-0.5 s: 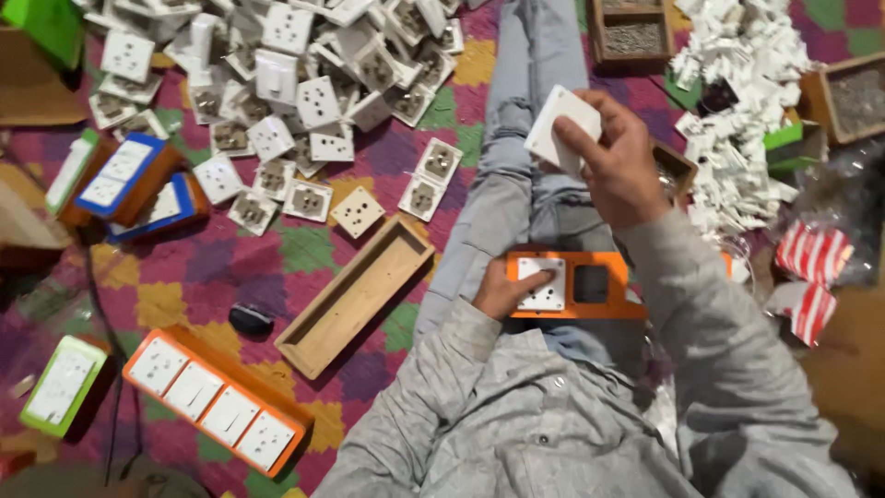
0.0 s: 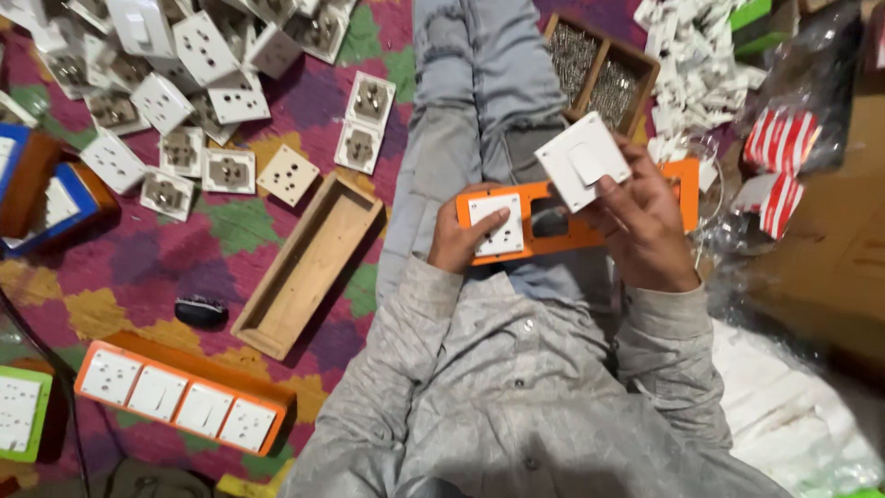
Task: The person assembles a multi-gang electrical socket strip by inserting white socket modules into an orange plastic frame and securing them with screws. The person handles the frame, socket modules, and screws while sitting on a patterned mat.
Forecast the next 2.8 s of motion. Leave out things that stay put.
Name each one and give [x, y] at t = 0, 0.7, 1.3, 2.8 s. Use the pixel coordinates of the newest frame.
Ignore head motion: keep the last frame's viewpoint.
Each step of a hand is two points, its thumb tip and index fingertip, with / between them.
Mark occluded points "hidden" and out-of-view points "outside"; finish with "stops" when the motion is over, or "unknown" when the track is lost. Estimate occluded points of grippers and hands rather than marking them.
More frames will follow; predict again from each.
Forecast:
orange four-slot plastic frame: [578, 214] [577, 207] [577, 177] [335, 217]
white square switch module: [582, 162] [545, 215] [540, 191] hidden
left hand: [503, 212]/[502, 192] [487, 201]/[496, 193] [506, 194]/[496, 172] [302, 251]/[276, 260]
right hand: [608, 179]/[602, 136] [548, 243]/[577, 227] [536, 211]/[531, 150] [325, 232]/[292, 219]

